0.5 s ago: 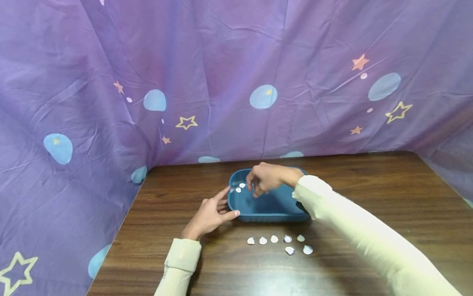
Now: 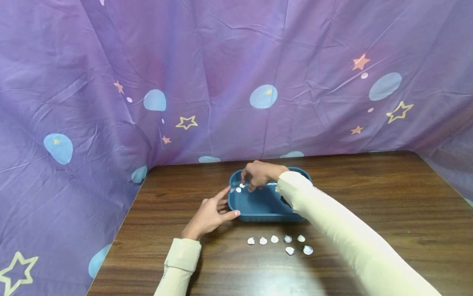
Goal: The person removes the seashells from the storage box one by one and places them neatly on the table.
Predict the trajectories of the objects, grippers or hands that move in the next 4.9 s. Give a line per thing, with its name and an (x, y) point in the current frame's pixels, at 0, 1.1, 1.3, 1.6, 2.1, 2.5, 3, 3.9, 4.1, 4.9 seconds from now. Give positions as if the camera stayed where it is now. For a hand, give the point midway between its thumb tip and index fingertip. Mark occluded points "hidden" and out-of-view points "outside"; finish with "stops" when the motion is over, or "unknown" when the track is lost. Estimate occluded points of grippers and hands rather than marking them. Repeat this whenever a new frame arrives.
small white seashell: (242, 186) (245, 192) (247, 195) (247, 195) (246, 193) (250, 194) (252, 193) (261, 199) (260, 202) (266, 219)
right hand: (254, 188) (255, 191) (257, 194) (256, 196) (255, 192) (257, 192) (260, 191) (266, 198) (265, 201) (274, 216)

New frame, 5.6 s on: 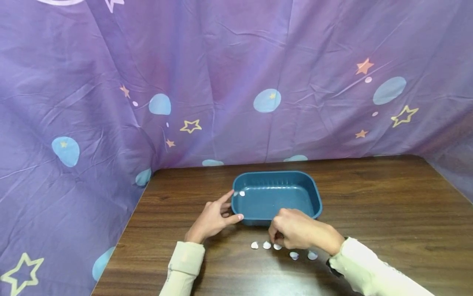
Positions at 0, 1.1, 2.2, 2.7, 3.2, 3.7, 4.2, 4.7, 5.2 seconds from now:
right hand: (283, 239) (286, 240) (263, 211) (257, 197) (256, 191) (258, 191) (254, 189) stops

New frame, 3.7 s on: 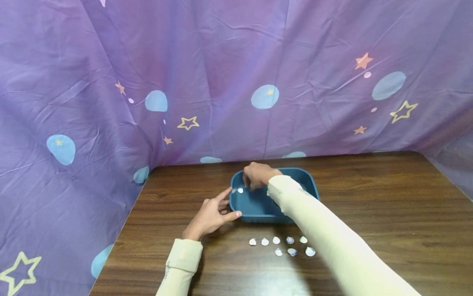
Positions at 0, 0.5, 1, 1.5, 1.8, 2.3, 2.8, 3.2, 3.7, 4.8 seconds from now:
small white seashell: (240, 190) (240, 190) (240, 191) (243, 193) (241, 195) (241, 196) (243, 197) (246, 191) (252, 199) hidden

